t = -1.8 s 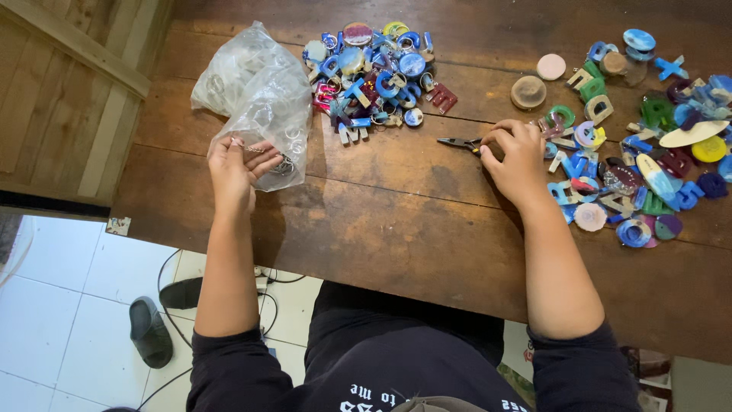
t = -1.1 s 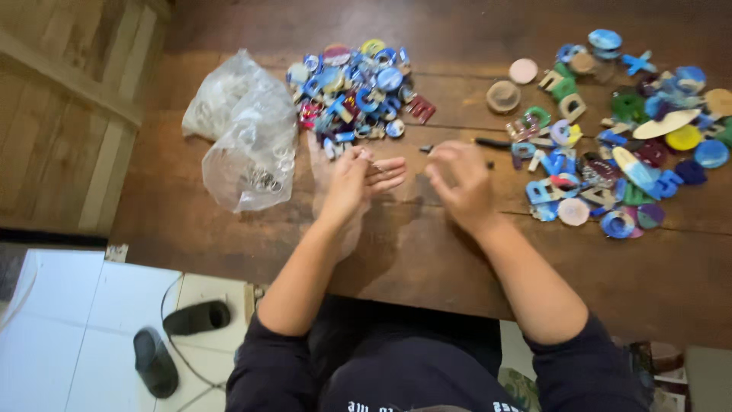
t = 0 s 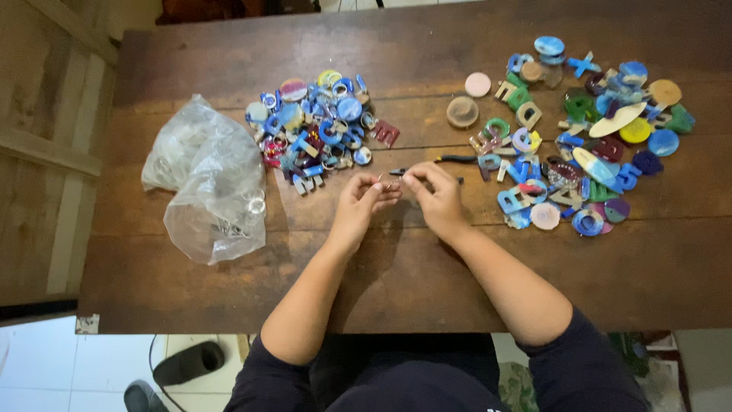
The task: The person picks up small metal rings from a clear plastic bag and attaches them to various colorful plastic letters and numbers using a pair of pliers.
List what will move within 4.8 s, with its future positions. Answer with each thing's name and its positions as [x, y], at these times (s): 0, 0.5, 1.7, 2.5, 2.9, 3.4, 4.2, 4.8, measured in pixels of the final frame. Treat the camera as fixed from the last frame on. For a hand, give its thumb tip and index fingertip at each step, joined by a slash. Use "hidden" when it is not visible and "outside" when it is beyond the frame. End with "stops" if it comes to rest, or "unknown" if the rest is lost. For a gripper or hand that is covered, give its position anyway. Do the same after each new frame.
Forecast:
black-handled needle-nose pliers: [439, 164] [439, 164] [419, 175] [406, 186] [404, 181] [396, 189] stops
small metal key ring with chain: [389, 185] [399, 188] [373, 186] [356, 178] stops
left hand: [376, 183]/[376, 180] [398, 193]/[396, 185] [382, 185]/[378, 181] [360, 178]/[359, 175] stops
right hand: [404, 178]/[404, 179] [405, 180]/[403, 185] [430, 188]/[435, 180] [411, 189]/[419, 188] [412, 191]/[415, 189] [404, 200]/[413, 202] stops

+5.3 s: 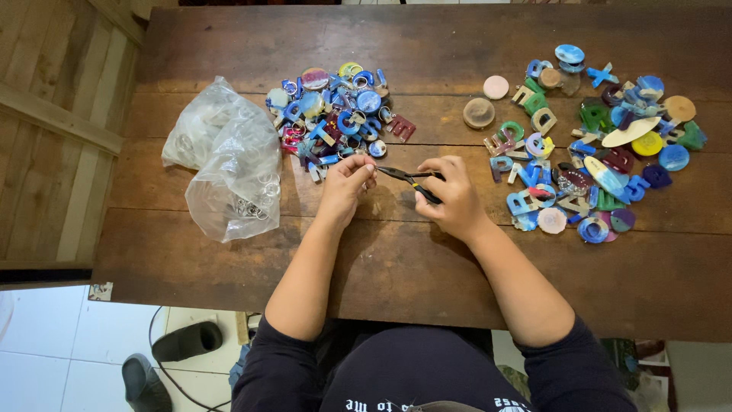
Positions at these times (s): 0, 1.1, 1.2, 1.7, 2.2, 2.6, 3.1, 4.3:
black-handled needle-nose pliers: [412, 180] [420, 183] [420, 183] [416, 184] [427, 175] [412, 194] [408, 195] [415, 197]
small metal key ring with chain: [373, 169] [382, 175] [381, 174] [378, 176] [364, 160] [377, 183] [376, 184] [393, 186]
left hand: [373, 166]/[374, 162] [380, 167]/[389, 180] [380, 167]/[388, 181] [379, 167]/[386, 182] [368, 158]/[368, 155] [374, 175]/[374, 175] [369, 176]/[371, 176] [389, 181]/[390, 182]
right hand: [416, 191]/[426, 191] [415, 189]/[432, 183] [413, 188]/[434, 188] [416, 188]/[435, 193] [423, 182]/[431, 178] [410, 200]/[420, 193] stops

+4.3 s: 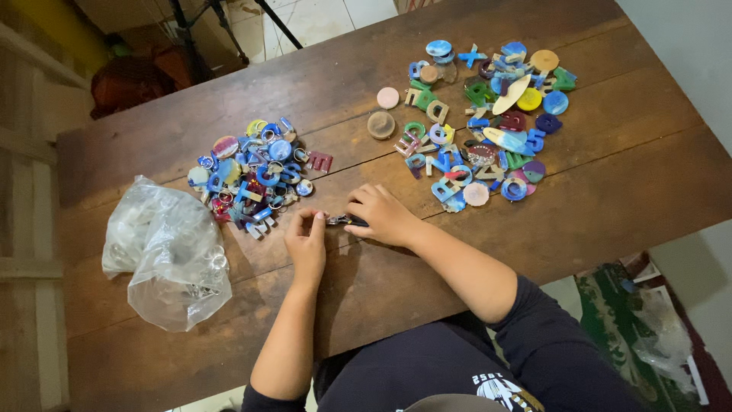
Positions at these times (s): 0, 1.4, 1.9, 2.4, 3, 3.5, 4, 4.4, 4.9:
small metal key ring with chain: [325, 217] [324, 200] [330, 203] [331, 202] [335, 207] stops
blue and purple plastic letter: [500, 85] [341, 181] [337, 188] [344, 188] [344, 195] [346, 194] [340, 192] stops
left hand: [320, 214]/[320, 215] [321, 195]/[321, 194] [327, 197]/[327, 193] [324, 196]/[328, 194] [331, 198]/[336, 196] stops
right hand: [349, 228]/[352, 215] [345, 188]/[343, 175] [346, 186]/[340, 177] [353, 180]/[348, 176] [354, 180]/[347, 179] [354, 181]/[347, 179] [351, 180]/[344, 176] [353, 182]/[348, 178] [350, 188]/[341, 177]

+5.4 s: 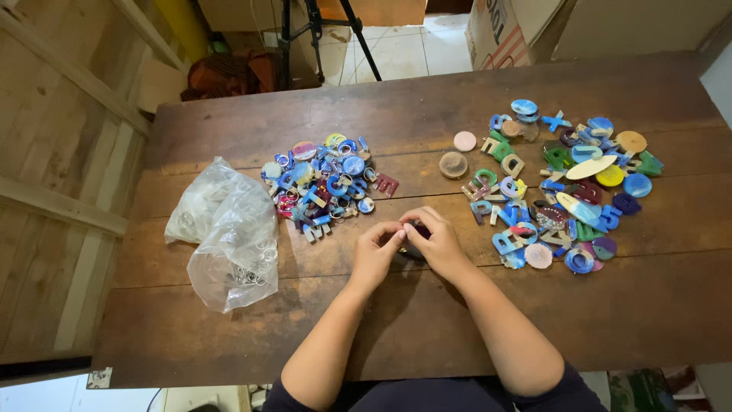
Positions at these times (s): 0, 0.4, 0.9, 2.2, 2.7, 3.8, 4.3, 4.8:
right hand: [406, 225]/[399, 220] [405, 225]/[411, 214] [406, 226]/[409, 218] [406, 235]/[407, 228] [412, 228]/[414, 220] [407, 229]/[415, 216] [407, 226]/[412, 215] [409, 232]/[407, 225]

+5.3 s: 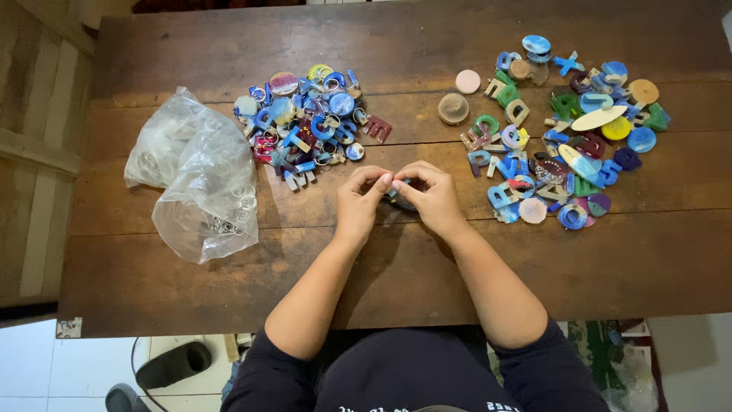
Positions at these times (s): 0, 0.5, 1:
right hand: [392, 185]/[394, 179] [397, 183]/[398, 178] [402, 178]/[411, 163]

